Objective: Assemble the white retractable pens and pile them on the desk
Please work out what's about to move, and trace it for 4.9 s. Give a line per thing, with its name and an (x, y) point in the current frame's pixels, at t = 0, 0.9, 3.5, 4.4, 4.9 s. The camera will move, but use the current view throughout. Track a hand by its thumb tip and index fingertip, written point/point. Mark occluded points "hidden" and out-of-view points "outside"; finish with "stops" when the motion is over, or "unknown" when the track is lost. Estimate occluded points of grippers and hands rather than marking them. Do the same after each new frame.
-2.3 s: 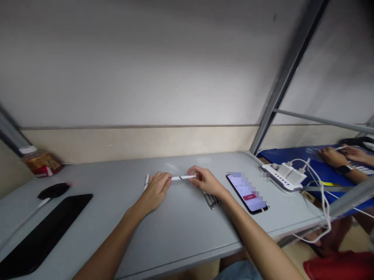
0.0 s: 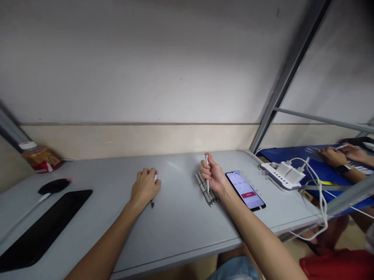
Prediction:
white retractable pen: (207, 174) (197, 186) hidden hidden hidden
white retractable pen: (154, 189) (154, 189) (160, 192) (177, 182) (176, 174)
left hand: (157, 179)/(157, 176) (161, 180)/(162, 177) (165, 187)/(161, 189) (173, 183)/(177, 186) (174, 173)/(174, 180)
right hand: (208, 156)/(208, 156) (191, 173)/(191, 170) (179, 191)/(174, 181) (180, 190)/(179, 190) (180, 180)/(181, 177)

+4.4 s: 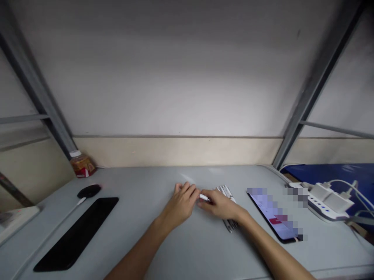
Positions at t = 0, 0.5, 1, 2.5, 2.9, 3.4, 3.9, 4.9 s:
white retractable pen: (200, 196) (196, 187) (195, 186) (198, 182) (198, 187) (195, 190) (194, 191) (195, 193)
left hand: (194, 197)/(197, 199) (194, 186)/(194, 193) (193, 188)/(193, 191) (187, 187)/(192, 184) (190, 190)/(195, 189) (192, 191)/(193, 196) stops
right hand: (201, 204)/(200, 204) (200, 193)/(201, 190) (197, 191)/(197, 187) (211, 181)/(205, 178) (207, 190)/(199, 186) (201, 191)/(195, 189) (202, 192)/(196, 191) (199, 194)/(197, 194)

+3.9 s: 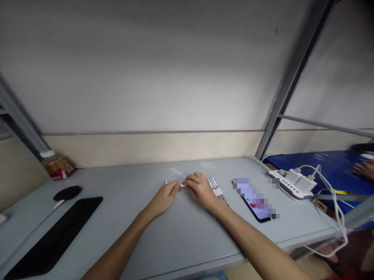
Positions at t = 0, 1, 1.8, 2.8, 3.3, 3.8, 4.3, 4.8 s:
left hand: (180, 185)/(179, 193) (179, 187)/(180, 192) (180, 190)/(182, 192) (180, 189)/(183, 193) (176, 181)/(175, 185) (177, 184)/(176, 189) (179, 186)/(179, 193) (177, 186)/(177, 193)
right hand: (189, 185)/(183, 185) (186, 187)/(185, 187) (185, 191)/(185, 188) (186, 192)/(188, 198) (190, 187)/(185, 189) (189, 188)/(186, 190) (190, 188)/(184, 184) (190, 183)/(189, 188)

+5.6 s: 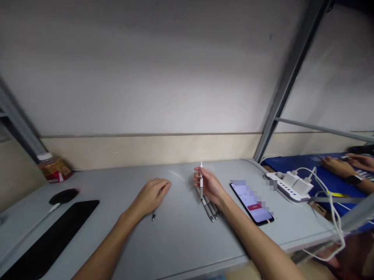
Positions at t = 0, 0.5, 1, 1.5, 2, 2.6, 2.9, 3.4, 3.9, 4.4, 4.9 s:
white retractable pen: (201, 181) (207, 180) (203, 186) (204, 184) (198, 193) (201, 202) (201, 204) (201, 207) stops
white retractable pen: (154, 215) (154, 215) (154, 215) (160, 199) (158, 199) (161, 188) (163, 186) (167, 188) (179, 191) (180, 185) (180, 187)
left hand: (170, 186)/(172, 190) (161, 186)/(167, 186) (162, 189)/(167, 186) (165, 191)/(162, 188) (163, 191)/(156, 198) (164, 184)/(162, 192) (165, 183)/(165, 190) (167, 187)/(168, 193) (177, 194)/(181, 194) (174, 187)/(178, 187) (169, 187)/(171, 194)
right hand: (201, 169)/(195, 170) (206, 166)/(204, 161) (201, 169)/(198, 165) (202, 169)/(201, 166) (193, 185)/(190, 174) (194, 191)/(191, 187) (194, 193)/(192, 187) (195, 193)/(193, 189) (187, 191)/(184, 180) (190, 180)/(191, 194) (188, 184)/(191, 193)

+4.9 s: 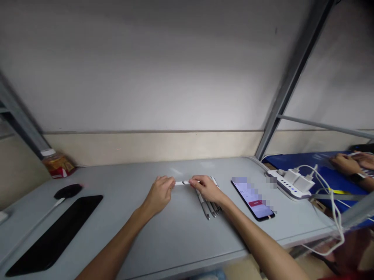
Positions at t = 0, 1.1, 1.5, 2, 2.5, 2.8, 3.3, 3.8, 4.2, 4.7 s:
left hand: (171, 183)/(173, 190) (175, 186)/(176, 187) (174, 184)/(175, 190) (173, 184)/(179, 183) (173, 184)/(178, 185) (176, 185)/(176, 191) stops
right hand: (190, 181)/(192, 190) (190, 183)/(190, 182) (191, 184)/(190, 183) (198, 180)/(193, 178) (196, 180)/(191, 178) (191, 184)/(186, 182) (190, 183)/(189, 181) (193, 179)/(193, 185) (192, 181)/(192, 183) (192, 183)/(191, 182)

